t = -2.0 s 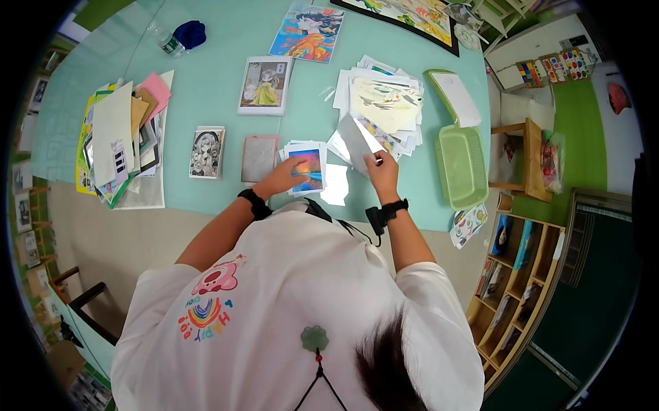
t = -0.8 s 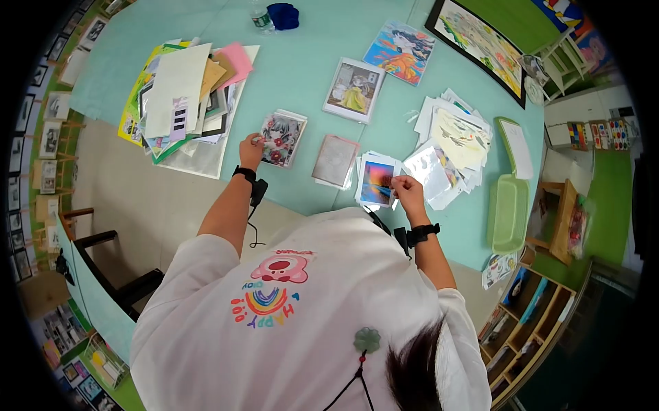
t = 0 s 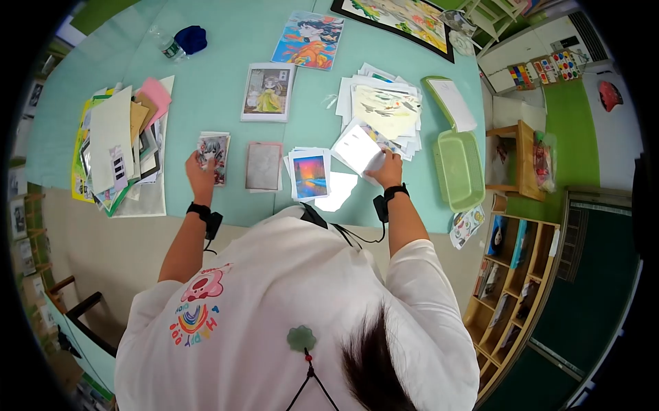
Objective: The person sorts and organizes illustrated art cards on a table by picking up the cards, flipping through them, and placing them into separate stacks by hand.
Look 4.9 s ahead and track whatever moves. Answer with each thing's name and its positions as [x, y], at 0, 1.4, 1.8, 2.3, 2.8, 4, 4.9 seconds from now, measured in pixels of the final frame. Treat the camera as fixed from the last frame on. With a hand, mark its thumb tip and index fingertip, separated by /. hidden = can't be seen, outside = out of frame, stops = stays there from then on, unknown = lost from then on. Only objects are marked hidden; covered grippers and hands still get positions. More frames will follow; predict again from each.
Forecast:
pink cartoon girl card: [357, 148] [283, 164] [267, 165] [212, 160] stops
glossy illustrated sheet: [382, 139] [382, 139] [382, 139] [382, 139] [366, 153] [376, 183] [504, 213]
left hand: [211, 159]/[197, 151] [267, 170]/[260, 148] [247, 163]/[248, 153] [196, 170]/[192, 167] [196, 167]/[188, 162] [299, 173]/[299, 163] [327, 176]/[327, 165]
right hand: [368, 174]/[386, 151] [314, 171]/[315, 165] [298, 151]/[298, 139] [334, 167]/[335, 162] [385, 168]/[402, 150] [397, 213]/[394, 209] [516, 242]/[518, 240]

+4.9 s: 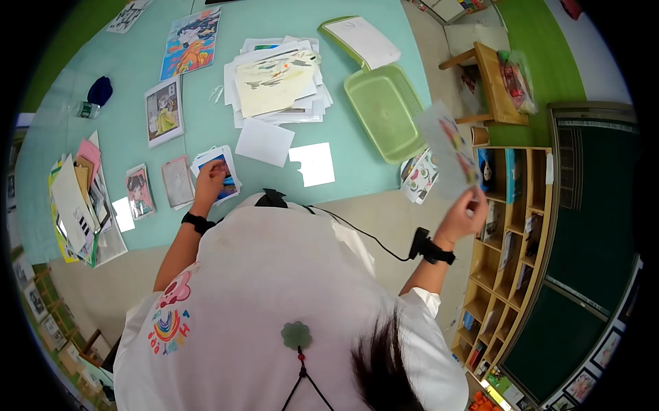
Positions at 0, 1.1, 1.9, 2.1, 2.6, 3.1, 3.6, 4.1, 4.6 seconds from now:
glossy illustrated sheet: [451, 152] [422, 173] stops
sunset river landscape card: [265, 142] [265, 142] [249, 174] [233, 178] [219, 175] [223, 163] [215, 176] stops
cream sheet with paint strokes: [276, 83] [276, 83] [276, 83] [276, 83] [276, 83] [276, 83] [276, 83] [274, 79] [265, 65]
left hand: [224, 173]/[222, 162] [214, 194]/[209, 182] [194, 198]/[195, 191] [202, 187]/[207, 177] [198, 193]/[198, 187] [200, 198]/[193, 183] [208, 195]/[198, 176] [205, 189]/[201, 176] [200, 171]/[199, 159]
right hand: [473, 190]/[476, 187] [368, 167]/[371, 162] [268, 160]/[259, 154] [255, 162]/[245, 161] [217, 158]/[229, 139] [234, 176]/[236, 173] [224, 178]/[230, 163] [279, 106]/[273, 83] [283, 79]/[285, 79]

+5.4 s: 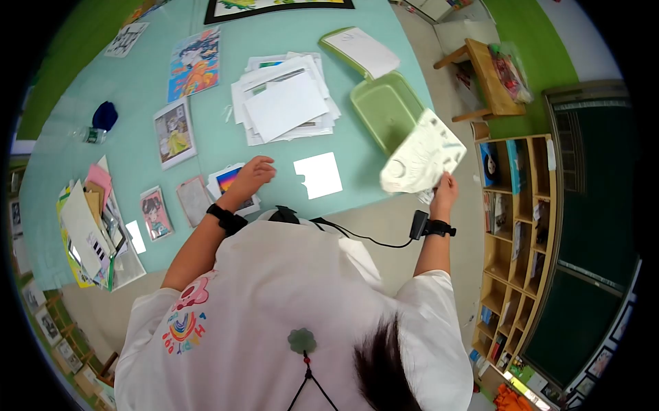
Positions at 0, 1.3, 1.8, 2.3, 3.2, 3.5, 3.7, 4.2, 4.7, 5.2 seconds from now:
cream sheet with paint strokes: [423, 154] [427, 177] stops
colorful black trees print: [286, 106] [285, 109] [266, 131] [237, 174] [174, 130] stops
white line sketch card: hidden hidden hidden [273, 99] [273, 99] [273, 99] [277, 95] [246, 118] [228, 159] [190, 206]
left hand: [273, 174]/[273, 164] [253, 184]/[248, 175] [240, 170]/[237, 157] [191, 193]/[177, 173] [157, 153]/[152, 150] [165, 158]/[156, 151] [168, 159]/[158, 153] [194, 160]/[186, 146] [207, 172]/[202, 156] [185, 217]/[185, 213]
right hand: [445, 173]/[441, 171] [310, 121]/[300, 108] [292, 139]/[288, 142] [248, 162]/[244, 160] [235, 160]/[236, 146] [253, 140]/[255, 125] [269, 127]/[270, 101] [262, 131]/[263, 127] [243, 157]/[248, 164] [210, 191]/[213, 170]

